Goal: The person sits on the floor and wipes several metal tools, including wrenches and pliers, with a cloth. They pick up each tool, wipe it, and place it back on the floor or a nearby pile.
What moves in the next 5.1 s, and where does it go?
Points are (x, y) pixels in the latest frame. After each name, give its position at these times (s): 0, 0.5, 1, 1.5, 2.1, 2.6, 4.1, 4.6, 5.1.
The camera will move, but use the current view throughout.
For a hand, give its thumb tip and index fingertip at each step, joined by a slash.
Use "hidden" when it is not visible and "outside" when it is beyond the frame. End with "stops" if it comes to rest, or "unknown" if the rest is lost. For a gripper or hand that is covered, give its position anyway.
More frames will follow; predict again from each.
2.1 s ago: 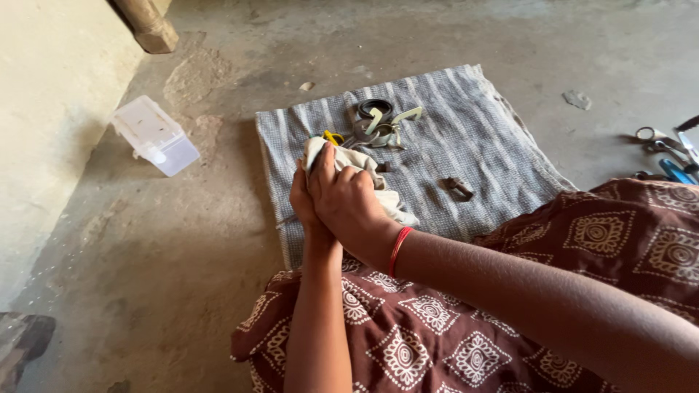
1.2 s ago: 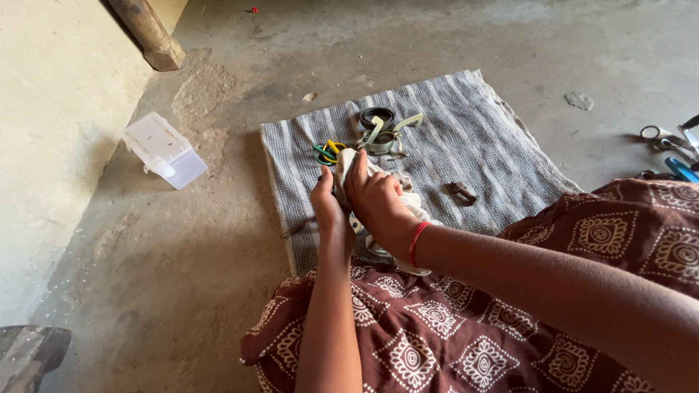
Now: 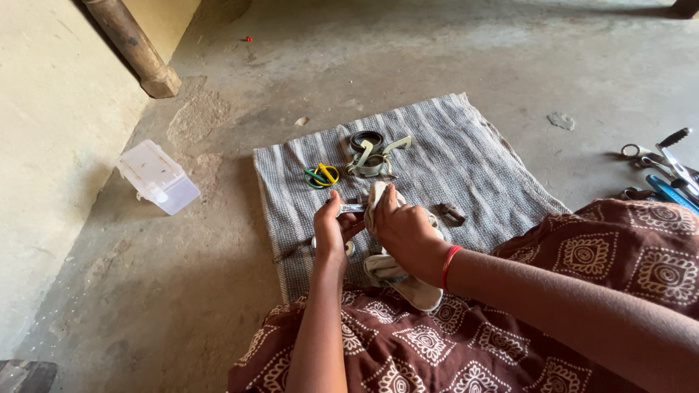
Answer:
off-white cloth rag: (391, 262) (381, 262) (380, 211) (403, 260) (374, 263) (371, 271) (384, 266) (353, 209) (360, 206)
steel open-end wrench: (355, 207) (354, 210) (356, 203) (363, 207) (354, 206) (362, 196) (347, 203) (358, 200) (329, 203)
left hand: (331, 192)/(346, 208) (331, 194)/(346, 206) (320, 194)/(338, 197) (337, 194)/(356, 204) (319, 195)/(345, 202) (322, 192)/(350, 199) (314, 193)/(336, 208) (312, 194)/(343, 201) (303, 195)/(331, 197)
right hand: (397, 233)/(377, 192) (390, 237)/(374, 198) (370, 243)/(337, 205) (416, 234)/(382, 205) (365, 247)/(343, 205) (372, 240)/(333, 215) (391, 249)/(366, 197) (358, 248)/(323, 215) (358, 245)/(331, 199)

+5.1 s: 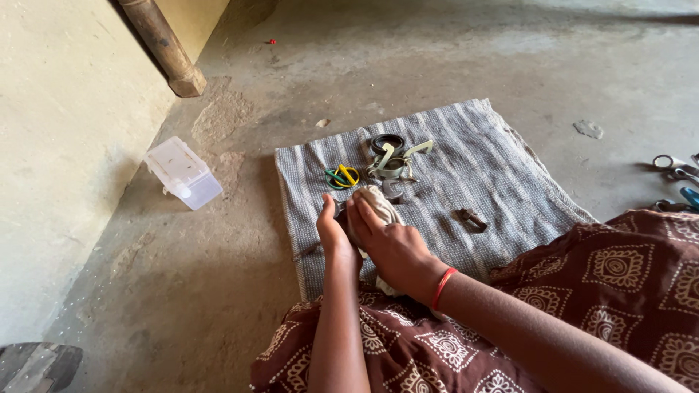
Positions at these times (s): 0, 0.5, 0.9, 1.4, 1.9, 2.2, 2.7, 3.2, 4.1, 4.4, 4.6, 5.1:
off-white cloth rag: (380, 205) (401, 202) (412, 263) (396, 271) (400, 272) (418, 259) (404, 249) (382, 272) (417, 248) (417, 248) (417, 247) (411, 243)
steel open-end wrench: (347, 202) (355, 199) (368, 202) (369, 214) (365, 222) (369, 229) (363, 235) (355, 237) (357, 234) (366, 232) (354, 230) hidden
left hand: (322, 194)/(350, 196) (325, 193)/(347, 208) (340, 191)/(357, 209) (352, 199)/(367, 216) (360, 220)/(356, 226) (355, 225)/(363, 217) (344, 238)/(351, 244) (341, 240)/(348, 237) (346, 240)/(351, 232) (348, 238)/(354, 230) (346, 241)/(351, 234) (332, 221)/(350, 227)
right hand: (377, 245)/(352, 198) (394, 233)/(371, 190) (403, 226)/(385, 183) (405, 253)/(394, 212) (412, 277)/(413, 235) (416, 219)/(421, 216) (364, 274)/(353, 239) (378, 251)/(379, 237) (376, 251)/(378, 230) (372, 259)/(372, 243) (375, 247)/(386, 230) (358, 237)/(355, 216)

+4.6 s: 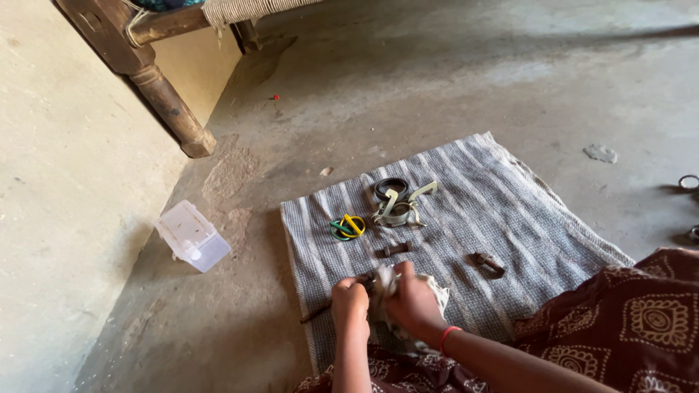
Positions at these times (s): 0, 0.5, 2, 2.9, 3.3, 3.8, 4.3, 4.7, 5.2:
off-white cloth rag: (433, 297) (424, 295) (435, 302) (434, 271) (430, 275) (424, 293) (428, 312) (430, 307) (466, 291)
steel open-end wrench: (366, 281) hidden hidden hidden hidden hidden hidden (419, 300) (401, 255)
left hand: (359, 293)/(364, 284) (342, 274)/(362, 277) (412, 295)/(415, 282) (393, 263)/(391, 282) (392, 250)/(397, 270) (394, 251)/(405, 267) (411, 284)/(416, 298) (426, 308)/(424, 324) (411, 251)/(428, 272)
right hand: (387, 300)/(397, 281) (368, 293)/(363, 270) (391, 260)/(386, 253) (381, 250)/(376, 246) (387, 241)/(379, 233) (403, 259)/(382, 231) (431, 302)/(414, 267) (451, 317)/(422, 283) (465, 291)/(426, 232)

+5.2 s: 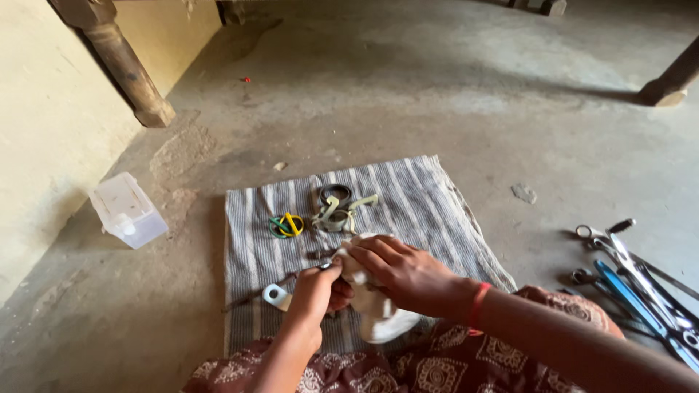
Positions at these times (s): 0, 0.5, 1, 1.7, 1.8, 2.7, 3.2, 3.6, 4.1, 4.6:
off-white cloth rag: (375, 306) (427, 239) (436, 209) (467, 213) (473, 216) (678, 370) outside outside (476, 350) (491, 324)
steel open-end wrench: (328, 264) (374, 224) hidden hidden hidden hidden (356, 280) (360, 283) (387, 294) (370, 289)
left hand: (337, 261)/(349, 283) (385, 229)/(385, 231) (352, 142)/(366, 171) (352, 107)/(374, 140) (354, 107)/(372, 143) unknown
right hand: (376, 305)/(350, 248) (422, 229)/(388, 193) (415, 197)/(390, 152) (448, 167)/(426, 130) (448, 167)/(427, 132) (583, 298)/(556, 340) (489, 317)/(474, 364) (465, 317)/(477, 328) (476, 345)/(491, 359) (474, 298)/(485, 272)

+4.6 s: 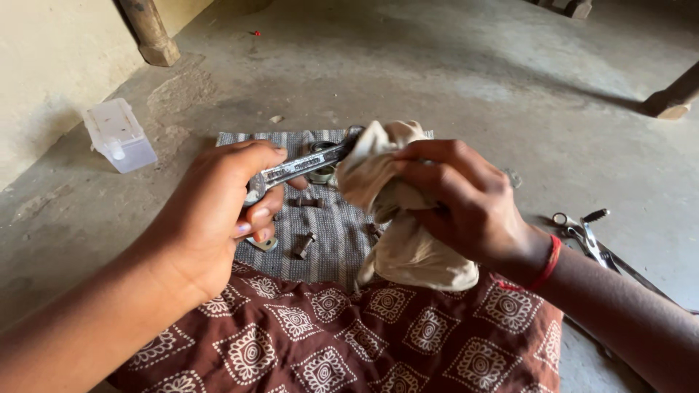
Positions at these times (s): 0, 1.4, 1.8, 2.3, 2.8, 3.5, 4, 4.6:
off-white cloth rag: (402, 218) (409, 221) (401, 236) (378, 203) (416, 223) (361, 286) (376, 270) (360, 290)
steel open-end wrench: (300, 166) (326, 199) (329, 202) (322, 228) (331, 221) (321, 233) (314, 240) hidden
left hand: (276, 153)/(296, 185) (303, 191)/(321, 219) (313, 189)/(322, 211) (309, 216)/(315, 232) (312, 224)/(323, 242) (306, 219)/(316, 232) (307, 228)/(317, 241) (302, 222)/(308, 239)
right hand: (395, 200)/(401, 170) (408, 181)/(407, 152) (390, 203)/(389, 177) (377, 246)/(357, 236) (419, 163)/(420, 146) (343, 246)/(334, 215) (364, 240)/(353, 213) (343, 261)/(329, 237)

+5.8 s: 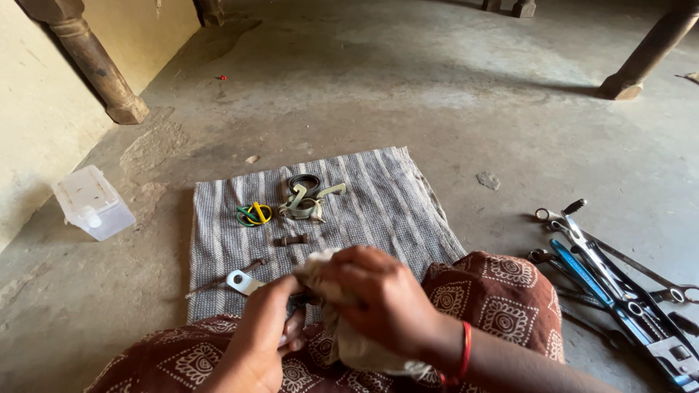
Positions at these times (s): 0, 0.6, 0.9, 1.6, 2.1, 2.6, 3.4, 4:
off-white cloth rag: (349, 333) (350, 343) (372, 335) (368, 332) (364, 331) (339, 311) (334, 313) (360, 345)
steel open-end wrench: (303, 297) (315, 301) (321, 302) (324, 302) (321, 305) (306, 322) (307, 316) (308, 311)
left hand: (295, 278)/(308, 289) (297, 275)/(316, 290) (305, 293)/(305, 309) (315, 287)/(316, 306) (313, 288)/(310, 312) (300, 295)/(311, 314) (299, 304)/(310, 319) (300, 298)/(296, 315)
right hand: (328, 294)/(318, 270) (335, 308)/(321, 276) (354, 299)/(342, 272) (353, 299)/(341, 275) (354, 305)/(344, 282) (338, 324)/(324, 299) (339, 339)/(325, 316) (343, 314)/(329, 289)

